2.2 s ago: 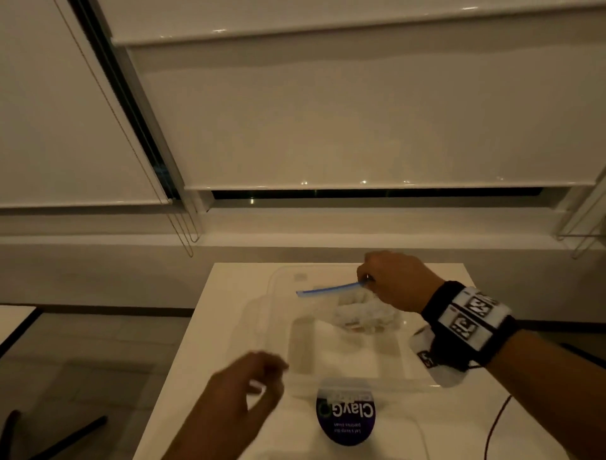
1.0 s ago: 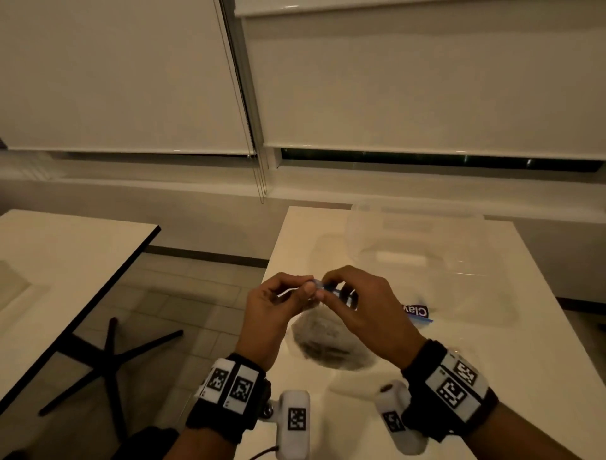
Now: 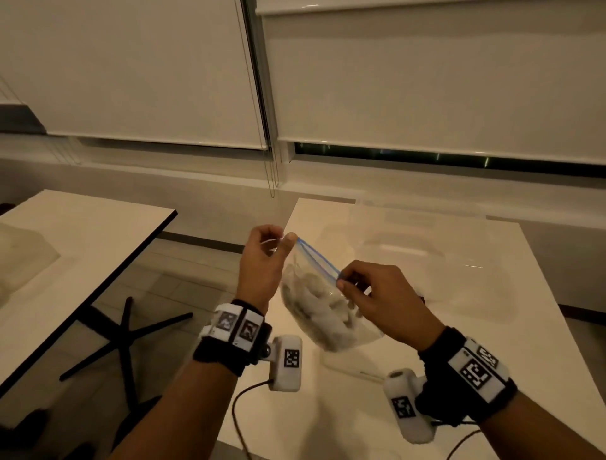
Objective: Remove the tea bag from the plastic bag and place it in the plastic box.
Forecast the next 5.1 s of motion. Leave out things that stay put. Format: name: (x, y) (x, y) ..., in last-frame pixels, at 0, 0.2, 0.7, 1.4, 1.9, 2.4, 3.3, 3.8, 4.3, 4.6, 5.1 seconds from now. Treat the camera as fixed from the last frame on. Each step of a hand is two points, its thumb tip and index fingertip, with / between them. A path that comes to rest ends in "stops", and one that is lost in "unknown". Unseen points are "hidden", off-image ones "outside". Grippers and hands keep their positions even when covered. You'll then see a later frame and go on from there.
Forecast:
clear zip bag with blue seal: (322, 302) (325, 331) (300, 315) (299, 318) (287, 293) (290, 300) (298, 324) (304, 326) (306, 332) (308, 323) (308, 323)
small white tea bag: hidden hidden hidden hidden hidden hidden hidden hidden hidden (303, 312) (323, 306)
left hand: (288, 233)/(282, 236) (312, 272)/(306, 286) (289, 294)/(296, 302) (288, 292)/(291, 299) (261, 279)/(286, 284) (261, 307)/(269, 307) (287, 323)/(278, 339) (293, 324)/(298, 312) (302, 316)/(300, 313) (298, 302)/(298, 301) (316, 299)/(319, 299)
right hand: (340, 282)/(339, 290) (315, 302)/(319, 307) (336, 297)/(334, 302) (312, 290)/(321, 307) (313, 301)/(311, 305) (314, 290)/(302, 287) (308, 307)/(310, 296) (301, 332)/(308, 295) (306, 329)/(309, 299) (307, 313)/(309, 307) (321, 303)/(321, 299)

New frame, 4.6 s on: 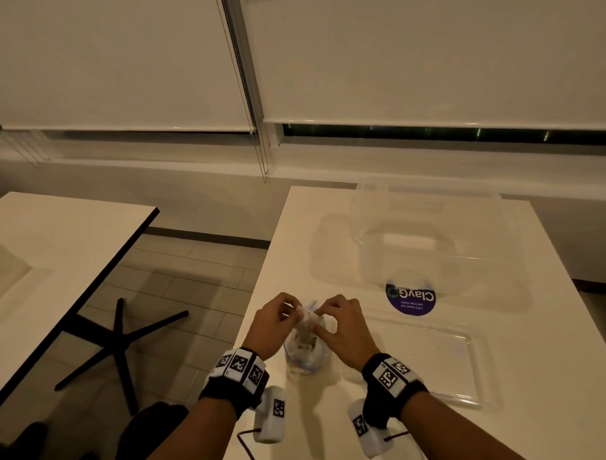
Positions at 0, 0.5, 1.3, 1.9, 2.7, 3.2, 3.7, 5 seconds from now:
small white tea bag: (307, 322) (331, 318) (412, 331) (426, 324) (427, 334) (437, 332) (460, 324) (483, 336)
left hand: (300, 312)/(300, 311) (321, 309)/(325, 309) (397, 314)/(394, 314) (410, 310)/(413, 310) (417, 315)/(421, 315) (424, 315)/(425, 316) (441, 312)/(448, 313) (470, 328)/(468, 324)
right hand: (311, 324)/(313, 315) (327, 314)/(326, 308) (408, 321)/(411, 323) (430, 313)/(430, 313) (425, 328)/(424, 323) (438, 325)/(445, 324) (461, 328)/(466, 326) (484, 331)/(480, 331)

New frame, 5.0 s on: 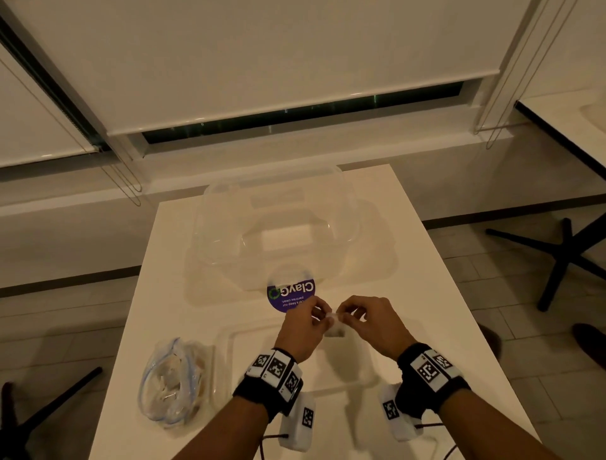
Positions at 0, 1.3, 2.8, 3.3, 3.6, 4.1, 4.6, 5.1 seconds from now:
small white tea bag: hidden hidden (145, 371) (139, 374) (179, 371) (211, 368) (229, 358) (241, 351)
left hand: (330, 316)/(329, 311) (330, 331)/(325, 325) (131, 369)/(139, 373) (127, 380)/(133, 372) (166, 370)/(177, 362) (196, 353)/(210, 347) (225, 358)/(226, 354) (230, 346)/(228, 341)
right hand: (341, 316)/(337, 317) (345, 313)/(342, 301) (154, 379)/(142, 354) (149, 369)/(151, 361) (182, 355)/(167, 350) (210, 348)/(202, 341) (231, 351)/(224, 355) (242, 333)/(243, 326)

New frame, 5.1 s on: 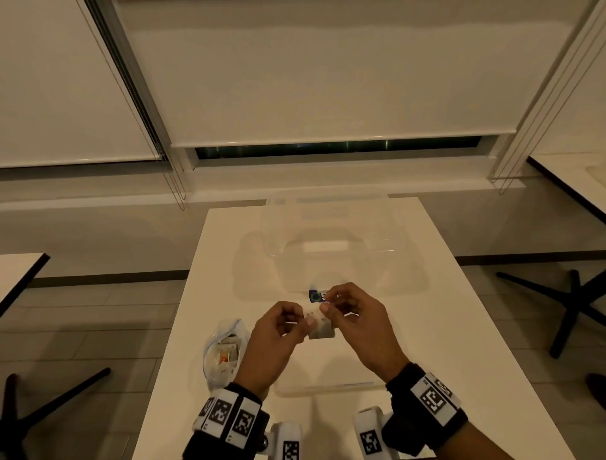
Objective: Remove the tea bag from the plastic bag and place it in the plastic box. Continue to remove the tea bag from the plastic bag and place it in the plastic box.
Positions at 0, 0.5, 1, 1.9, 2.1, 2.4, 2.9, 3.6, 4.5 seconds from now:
small white tea bag: (320, 322) (326, 318) (336, 326) (343, 328) (352, 325) (358, 317) (381, 301) (383, 330) (380, 327)
left hand: (309, 318)/(305, 315) (320, 316)/(319, 316) (327, 314)/(329, 314) (341, 321)/(334, 324) (345, 324)/(343, 330) (346, 319)/(346, 322) (372, 308)/(369, 310) (377, 335)/(373, 335) (373, 337)/(374, 336)
right hand: (323, 307)/(326, 300) (336, 303)/(332, 301) (336, 307)/(330, 305) (343, 310)/(336, 308) (346, 308)/(343, 303) (350, 303)/(352, 297) (387, 295)/(388, 283) (392, 319)/(387, 319) (390, 323)/(385, 313)

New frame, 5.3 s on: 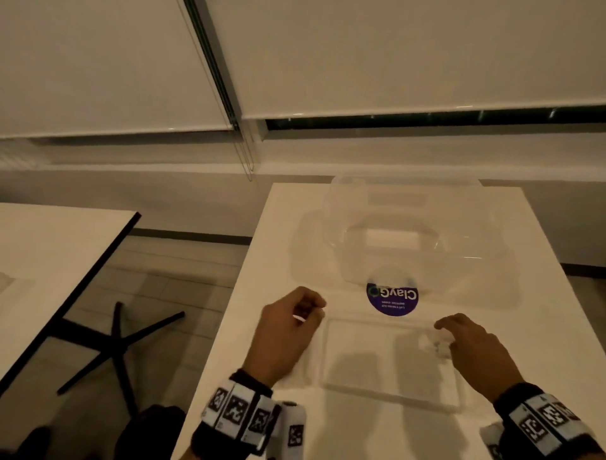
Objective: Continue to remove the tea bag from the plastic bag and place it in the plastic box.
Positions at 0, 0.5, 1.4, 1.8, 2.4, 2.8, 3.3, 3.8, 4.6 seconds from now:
small white tea bag: hidden hidden hidden hidden hidden (311, 342) (305, 320) (305, 319) (315, 345)
left hand: (319, 312)/(323, 309) (279, 321)/(280, 317) (263, 324)/(259, 322) (281, 325)/(275, 317) (276, 335)/(278, 328) (300, 339)/(298, 329) (293, 314)/(298, 314) (295, 318)/(293, 296) (310, 332)/(315, 336)
right hand: (458, 348)/(437, 329) (394, 358)/(382, 344) (326, 334)/(313, 321) (328, 358)/(322, 341) (330, 351)/(329, 342) (318, 330)/(318, 330) (307, 332)/(315, 327) (307, 345)/(318, 303) (320, 330)/(315, 314)

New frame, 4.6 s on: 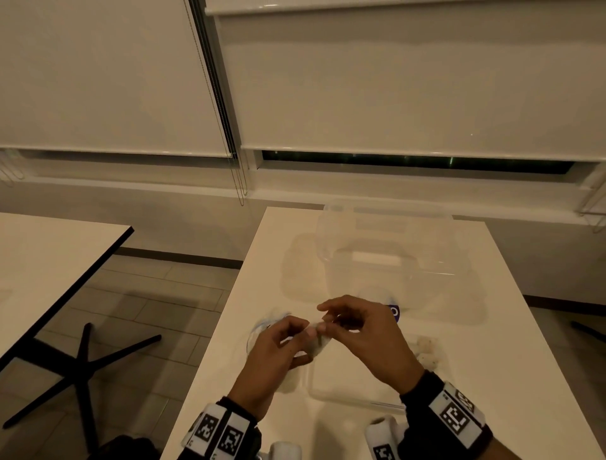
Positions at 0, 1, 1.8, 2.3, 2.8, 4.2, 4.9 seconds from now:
small white tea bag: (317, 339) (337, 332) (369, 333) (441, 309) (441, 369) (434, 349) (422, 350)
left hand: (313, 327)/(315, 333) (337, 327)/(336, 325) (363, 334)/(370, 341) (431, 307)/(434, 317) (427, 380)/(428, 379) (416, 367)/(419, 366) (278, 336)/(280, 340)
right hand: (321, 325)/(318, 311) (345, 312)/(340, 309) (378, 318)/(374, 316) (448, 304)/(444, 289) (448, 368)/(443, 361) (435, 345)/(430, 333) (385, 334)/(392, 324)

